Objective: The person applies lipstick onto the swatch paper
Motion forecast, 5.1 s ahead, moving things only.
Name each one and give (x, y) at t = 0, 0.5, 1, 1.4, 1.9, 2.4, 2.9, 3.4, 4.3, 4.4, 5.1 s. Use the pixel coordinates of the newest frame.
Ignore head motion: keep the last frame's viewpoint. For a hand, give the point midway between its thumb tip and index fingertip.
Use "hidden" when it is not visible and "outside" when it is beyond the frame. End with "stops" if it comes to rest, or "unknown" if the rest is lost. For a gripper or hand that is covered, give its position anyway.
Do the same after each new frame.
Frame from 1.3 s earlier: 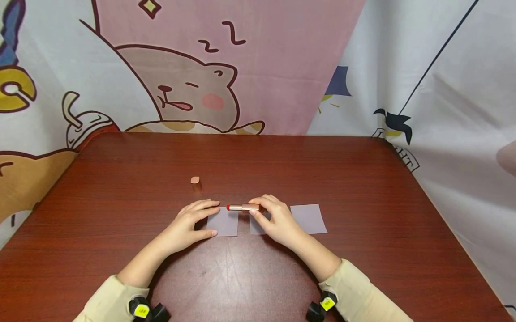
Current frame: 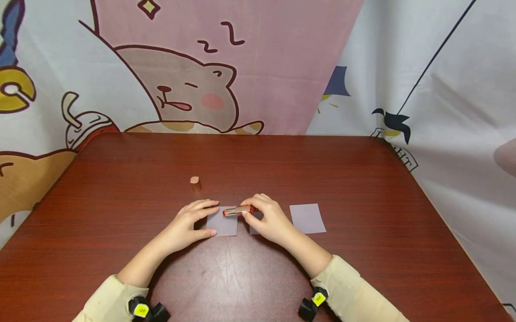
red lipstick in rose-gold tube: (239, 211) (240, 211) (240, 213) (240, 216) (240, 220) (240, 219) (242, 213) (244, 209) (262, 202) (266, 201) (284, 198)
right hand: (247, 212) (246, 212) (247, 214) (246, 218) (247, 222) (248, 219) (251, 213) (254, 209) (274, 200) (278, 200) (297, 199)

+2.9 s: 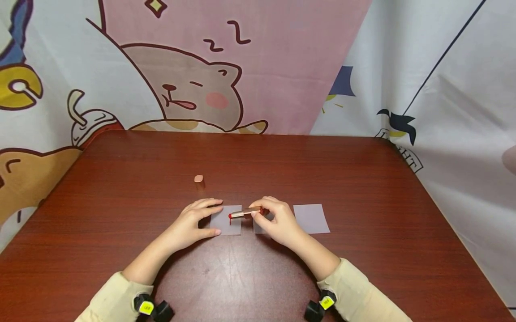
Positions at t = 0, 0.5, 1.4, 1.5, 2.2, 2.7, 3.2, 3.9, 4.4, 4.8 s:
red lipstick in rose-gold tube: (247, 212) (249, 209) (267, 201) (270, 201) (289, 198) (294, 200) (291, 203) (286, 205) stops
left hand: (227, 220) (227, 219) (234, 215) (237, 215) (257, 215) (267, 216) stops
right hand: (255, 213) (259, 209) (279, 200) (283, 200) (302, 200) (307, 201) (302, 203) (295, 206) (294, 207) (292, 208)

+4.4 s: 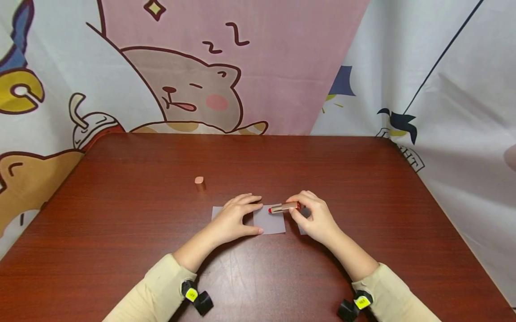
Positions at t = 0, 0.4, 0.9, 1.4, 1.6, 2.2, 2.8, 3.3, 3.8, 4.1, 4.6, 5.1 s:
red lipstick in rose-gold tube: (285, 207) (284, 209) (284, 213) (283, 216) (283, 217) (284, 216) (285, 212) (285, 211) (287, 209) (290, 208) (303, 205) (318, 204)
right hand: (294, 208) (292, 209) (291, 213) (291, 216) (291, 216) (292, 214) (295, 211) (296, 209) (298, 208) (302, 206) (315, 204) (330, 203)

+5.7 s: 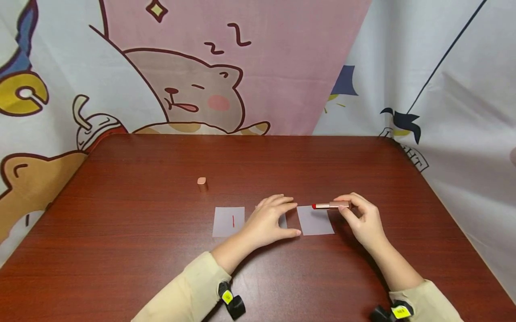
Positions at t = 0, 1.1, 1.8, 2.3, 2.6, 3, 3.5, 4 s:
red lipstick in rose-gold tube: (331, 205) (334, 208) (333, 210) (332, 210) (332, 211) (331, 214) stops
right hand: (344, 205) (343, 207) (342, 209) (341, 210) (340, 211) (338, 213) stops

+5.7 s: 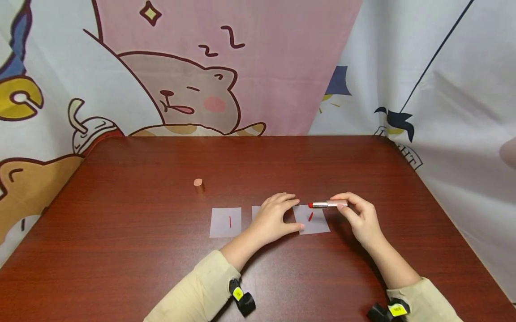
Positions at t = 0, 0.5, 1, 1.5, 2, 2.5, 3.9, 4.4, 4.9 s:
red lipstick in rose-gold tube: (329, 204) (330, 201) (329, 197) (332, 192) (327, 187) (318, 176) (278, 167) (274, 168) (273, 169)
left hand: (308, 214) (307, 208) (306, 201) (304, 191) (300, 180) (292, 169) (274, 159) (274, 165) (275, 166)
right hand: (342, 203) (344, 199) (343, 197) (347, 194) (341, 188) (330, 176) (293, 167) (288, 171) (288, 174)

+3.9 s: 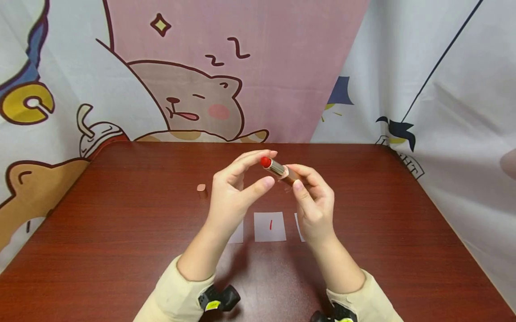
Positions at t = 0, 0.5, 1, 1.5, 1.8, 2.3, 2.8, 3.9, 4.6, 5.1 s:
left hand: (278, 165) (278, 170) stops
right hand: (296, 173) (292, 177) (292, 180) (292, 179) (291, 180) (290, 183) (290, 183) (285, 183) (287, 186) (287, 187)

